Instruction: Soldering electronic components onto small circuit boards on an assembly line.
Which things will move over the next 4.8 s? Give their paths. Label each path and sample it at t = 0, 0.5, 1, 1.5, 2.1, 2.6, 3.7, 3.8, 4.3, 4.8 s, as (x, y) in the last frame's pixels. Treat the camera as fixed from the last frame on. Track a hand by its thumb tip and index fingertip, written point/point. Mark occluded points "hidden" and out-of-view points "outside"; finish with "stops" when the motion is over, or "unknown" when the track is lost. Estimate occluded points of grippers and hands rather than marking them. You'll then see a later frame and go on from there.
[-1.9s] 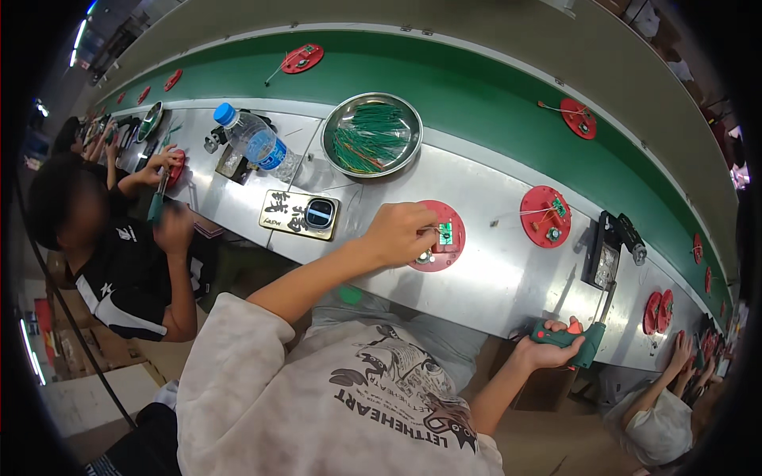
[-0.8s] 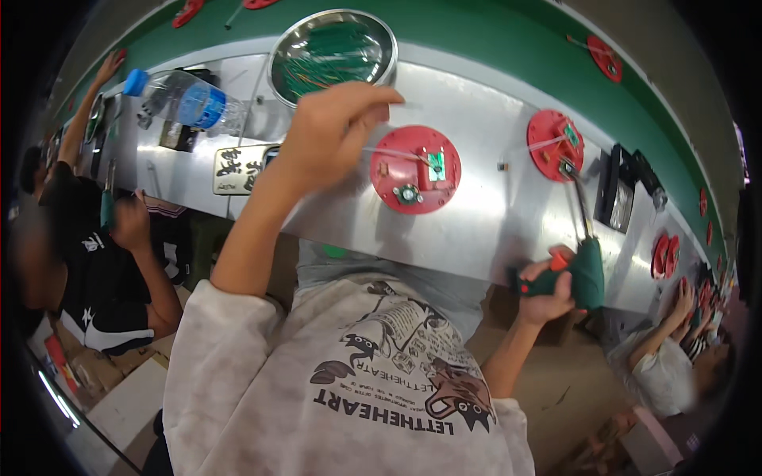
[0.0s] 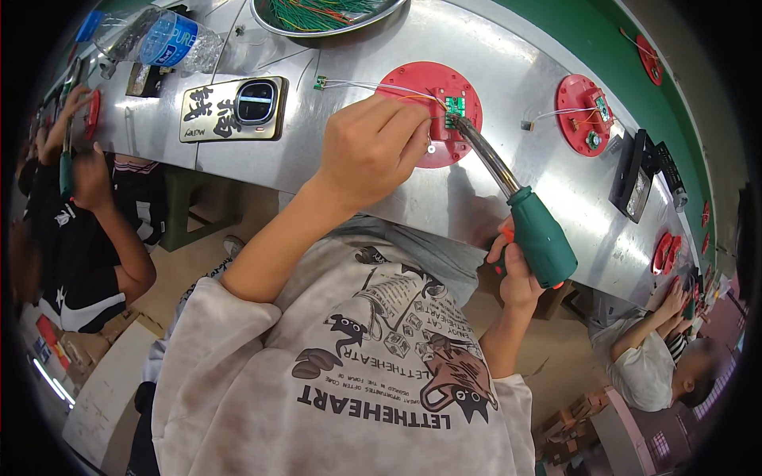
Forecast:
green soldering gun: (533, 230) (548, 233) (548, 235) (535, 233) (564, 243) (596, 259) stops
red disc with circuit board: (430, 114) (430, 114) (430, 114) (430, 114) (430, 114) (491, 90) (633, 15) stops
left hand: (420, 123)/(422, 117) (421, 120)/(417, 123) (420, 122)/(418, 122) (417, 127)/(426, 116) (417, 132)/(426, 118) (489, 120)/(508, 73) (471, 98)/(458, 81) (460, 63)/(450, 47) outside outside
right hand: (504, 245)/(514, 216) (523, 247)/(524, 212) (525, 250)/(527, 212) (511, 250)/(515, 212) (546, 255)/(548, 217) (598, 262)/(583, 232) (607, 255)/(591, 231) (606, 254)/(590, 230) (601, 256)/(587, 231) (599, 258)/(583, 232)

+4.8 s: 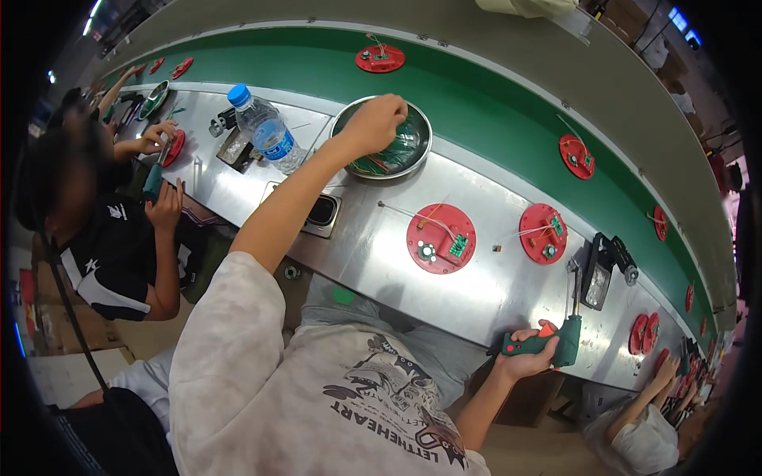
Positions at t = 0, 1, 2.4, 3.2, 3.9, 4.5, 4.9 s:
green soldering gun: (557, 339) (555, 339) (493, 331) (506, 332) (516, 340) (506, 341) (515, 331)
thin green wire: hidden (408, 124) (451, 241) stops
left hand: (400, 117)/(401, 115) (404, 131)/(401, 130) (437, 242)/(442, 237) (438, 242)/(444, 238) (433, 239)/(445, 230) (439, 258)/(461, 232) (439, 255)/(447, 246)
right hand: (560, 339)/(546, 323) (559, 336)/(545, 321) (475, 338)/(478, 323) (488, 337)/(496, 316) (501, 343)/(508, 322) (485, 343)/(490, 330) (504, 326)/(504, 316)

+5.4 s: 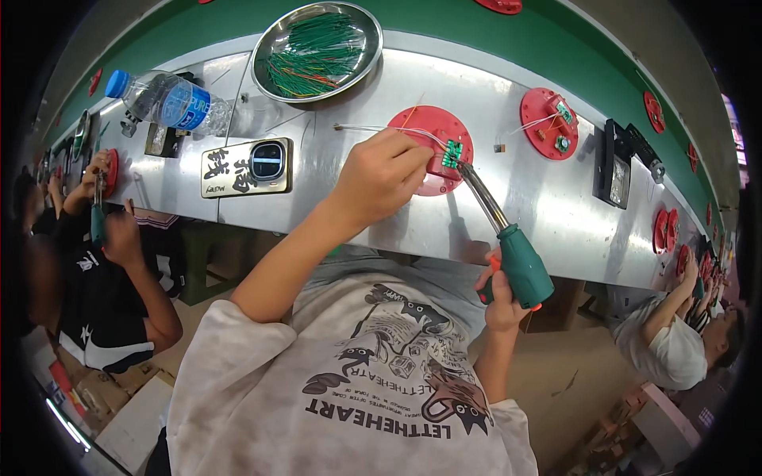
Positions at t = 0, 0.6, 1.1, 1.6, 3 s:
green soldering gun: (519, 262) (519, 252) (556, 257) (590, 254) (602, 262)
red disc with circuit board: (430, 150) (430, 150) (430, 150) (440, 151) outside
red disc with circuit board: (500, 5) (500, 5) (500, 5) (500, 5) (453, 140)
left hand: (423, 162)/(430, 155) (422, 163)/(433, 153) (424, 164)/(435, 153) (426, 168)/(437, 139) (436, 162)/(442, 137)
right hand: (496, 271)/(501, 249) (497, 266)/(496, 243) (540, 265)/(541, 238) (583, 258)/(582, 235) (610, 256)/(595, 236)

